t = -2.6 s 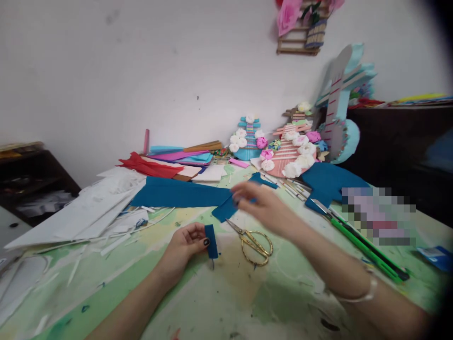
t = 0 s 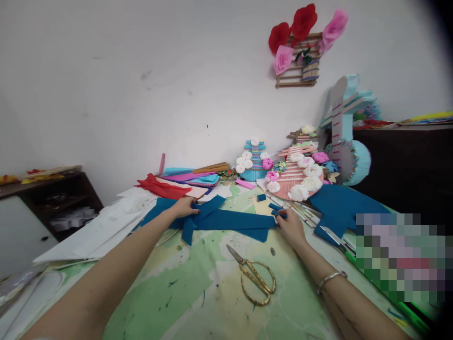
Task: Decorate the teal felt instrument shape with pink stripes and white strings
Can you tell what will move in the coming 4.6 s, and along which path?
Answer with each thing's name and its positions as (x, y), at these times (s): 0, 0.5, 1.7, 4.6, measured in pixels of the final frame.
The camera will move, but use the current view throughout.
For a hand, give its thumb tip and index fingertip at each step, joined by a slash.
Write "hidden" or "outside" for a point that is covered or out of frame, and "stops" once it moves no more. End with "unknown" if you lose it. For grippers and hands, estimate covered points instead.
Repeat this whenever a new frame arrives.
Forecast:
large teal felt sheet: (209, 219) (214, 219) (181, 196) (120, 221)
narrow teal felt strip: (200, 213) (202, 220) (187, 198) hidden
left hand: (199, 209)/(196, 204) (204, 223)/(207, 208) (180, 190)/(181, 186) (204, 180)/(205, 182)

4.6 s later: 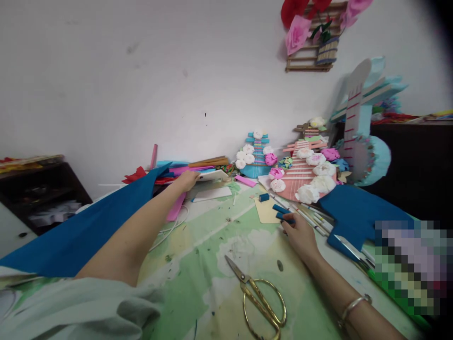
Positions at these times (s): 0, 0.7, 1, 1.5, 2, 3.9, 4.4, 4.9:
small teal felt piece: (285, 216) (285, 217) (285, 216) (286, 215) (286, 217) (290, 227) stops
folded pink paper strip: (246, 180) (246, 180) (246, 180) (247, 181) (246, 201) (180, 301) stops
left hand: (201, 175)/(202, 178) (205, 182)/(203, 184) (230, 191)/(228, 191) (251, 191)/(251, 185) (236, 207)/(241, 207) outside outside outside

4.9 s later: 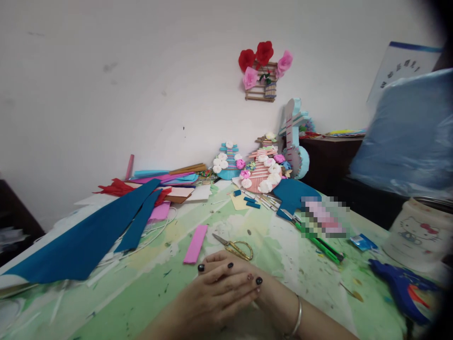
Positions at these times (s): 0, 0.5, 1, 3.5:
teal felt instrument shape: (292, 195) (292, 195) (292, 195) (301, 177)
left hand: (236, 304)/(257, 296) (240, 304)/(257, 295) (228, 289)/(246, 279) (204, 257)/(211, 252)
right hand: (226, 287)/(219, 268) (212, 276)/(223, 260) (217, 241)/(220, 240) (298, 190)/(307, 192)

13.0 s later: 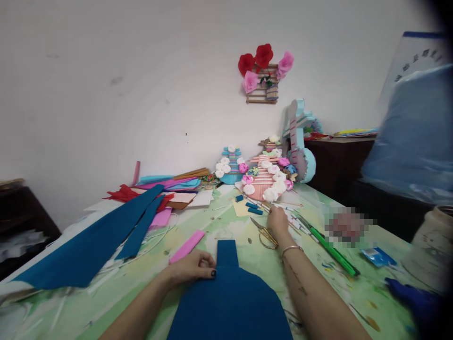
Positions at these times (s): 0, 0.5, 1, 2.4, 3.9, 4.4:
teal felt instrument shape: (228, 302) (220, 294) (212, 308) (209, 312) (214, 324) (212, 324)
short white paper stick: hidden (248, 198) (207, 224) (204, 228) (205, 237) (211, 230)
left hand: (220, 271)/(215, 270) (204, 260)/(204, 247) (196, 272)/(204, 223) (197, 228)/(207, 227) (196, 225)/(206, 226) (194, 231)/(195, 236)
right hand: (269, 212)/(273, 211) (252, 199)/(252, 201) (216, 223)/(215, 221) (213, 225)/(213, 226) (211, 235)/(213, 227) (218, 230)/(221, 222)

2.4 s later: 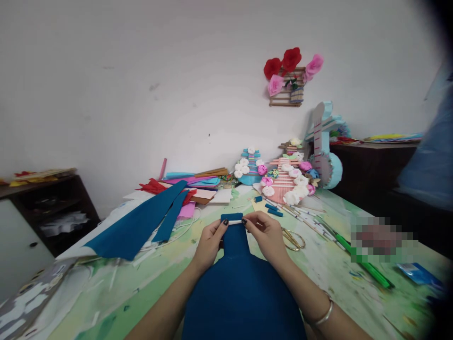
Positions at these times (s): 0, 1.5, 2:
teal felt instrument shape: (242, 295) (246, 307) (244, 306)
left hand: (229, 221)/(235, 222) (226, 218)/(232, 221) (220, 225)/(221, 229)
right hand: (244, 220)/(243, 221) (242, 228)/(241, 222) (247, 225)/(248, 218)

